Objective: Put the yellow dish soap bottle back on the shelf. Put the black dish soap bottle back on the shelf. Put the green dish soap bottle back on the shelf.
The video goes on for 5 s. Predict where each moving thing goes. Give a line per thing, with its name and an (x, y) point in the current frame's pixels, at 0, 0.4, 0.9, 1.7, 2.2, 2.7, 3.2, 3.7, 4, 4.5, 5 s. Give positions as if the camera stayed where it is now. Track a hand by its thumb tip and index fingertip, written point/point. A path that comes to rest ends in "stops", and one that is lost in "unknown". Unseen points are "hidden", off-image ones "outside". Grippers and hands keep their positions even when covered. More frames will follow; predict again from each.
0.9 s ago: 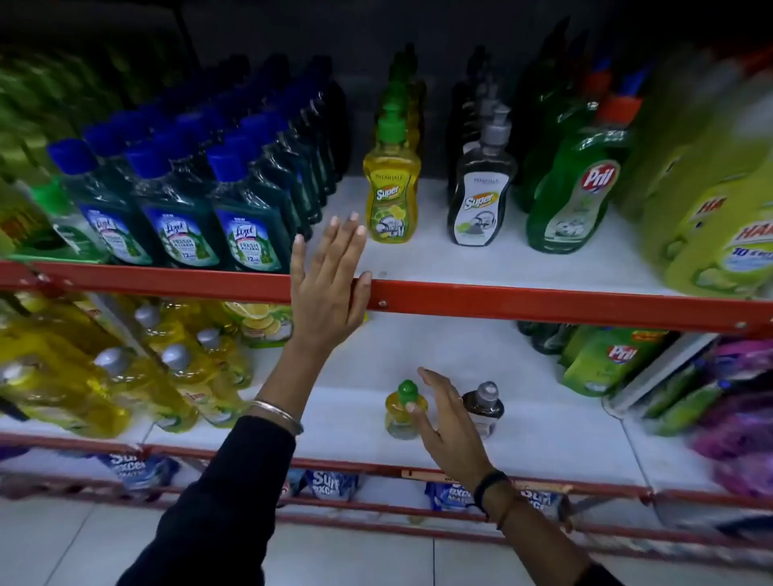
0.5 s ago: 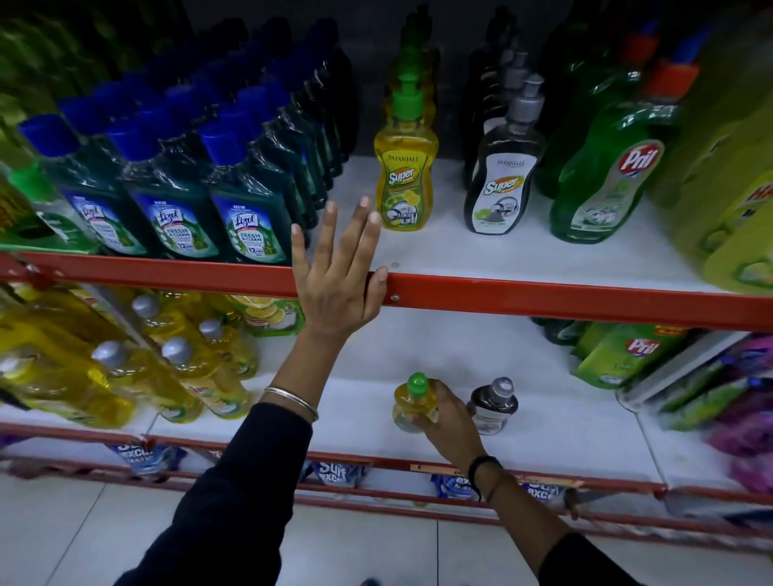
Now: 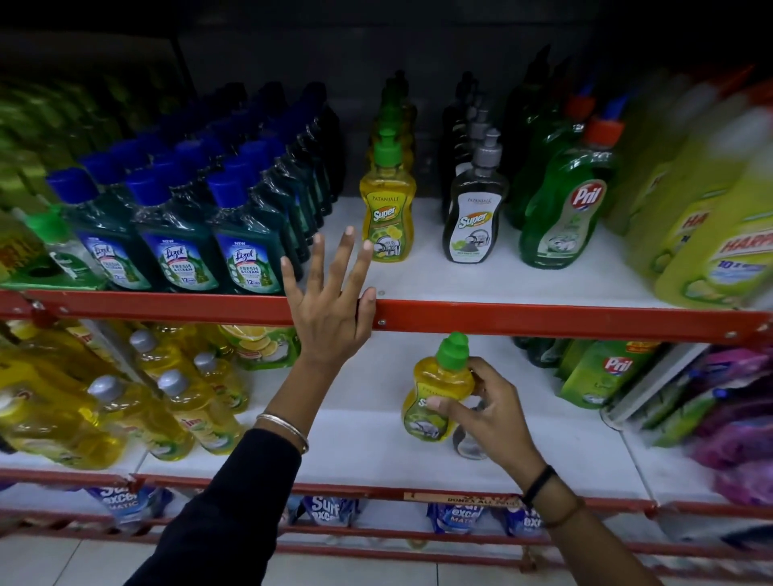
yellow dish soap bottle with green cap: (437, 390) (470, 229) (392, 233) stops
black dish soap bottle with grey cap: (469, 442) (469, 442) (469, 442) (469, 442) (495, 423) (556, 263) (485, 232) stops
left hand: (368, 279)/(362, 233) (367, 276)/(359, 232) (364, 277)/(348, 230) (365, 280)/(353, 233) (364, 279)/(353, 234) (363, 281)/(353, 235) (364, 280)/(353, 237) (363, 282)/(356, 240) (425, 291)/(418, 243) (458, 260)/(447, 207) (459, 259)/(449, 208)
right hand: (428, 400)/(440, 366) (464, 224)/(481, 184) (375, 225)/(397, 201) (488, 411)/(496, 387) (483, 438)/(489, 410) (528, 272)/(554, 235) (469, 236)/(488, 207) (556, 241)/(577, 216) outside outside outside

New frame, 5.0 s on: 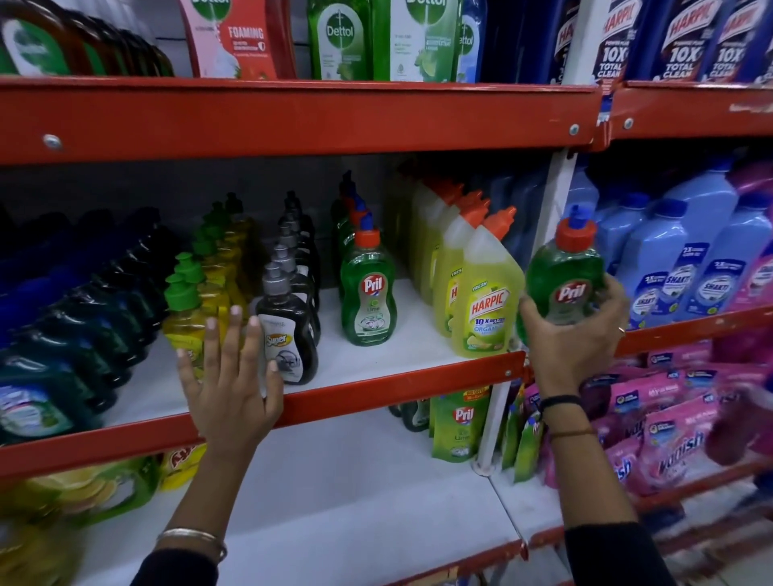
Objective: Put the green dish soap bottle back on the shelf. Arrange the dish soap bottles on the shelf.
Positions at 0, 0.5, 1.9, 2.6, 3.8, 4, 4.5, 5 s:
yellow dish soap bottle with green cap: (191, 329) (191, 329) (191, 329) (191, 329) (191, 329) (191, 329) (191, 347) (182, 348)
green Pril dish soap bottle: (563, 278) (366, 291) (373, 310) stops
left hand: (265, 357)/(243, 315) (266, 358)/(246, 316) (347, 325)/(335, 283) (242, 349)/(249, 316) (234, 341)/(250, 303) (196, 363)/(242, 336) (98, 351)/(146, 310) (69, 364)/(141, 316)
right hand: (524, 292)/(601, 276) (336, 307)/(408, 270) (437, 302)/(399, 299) (356, 360)/(337, 333) (329, 321)/(304, 309) (301, 359)/(307, 332) (196, 344)/(221, 320) (213, 329)/(214, 316)

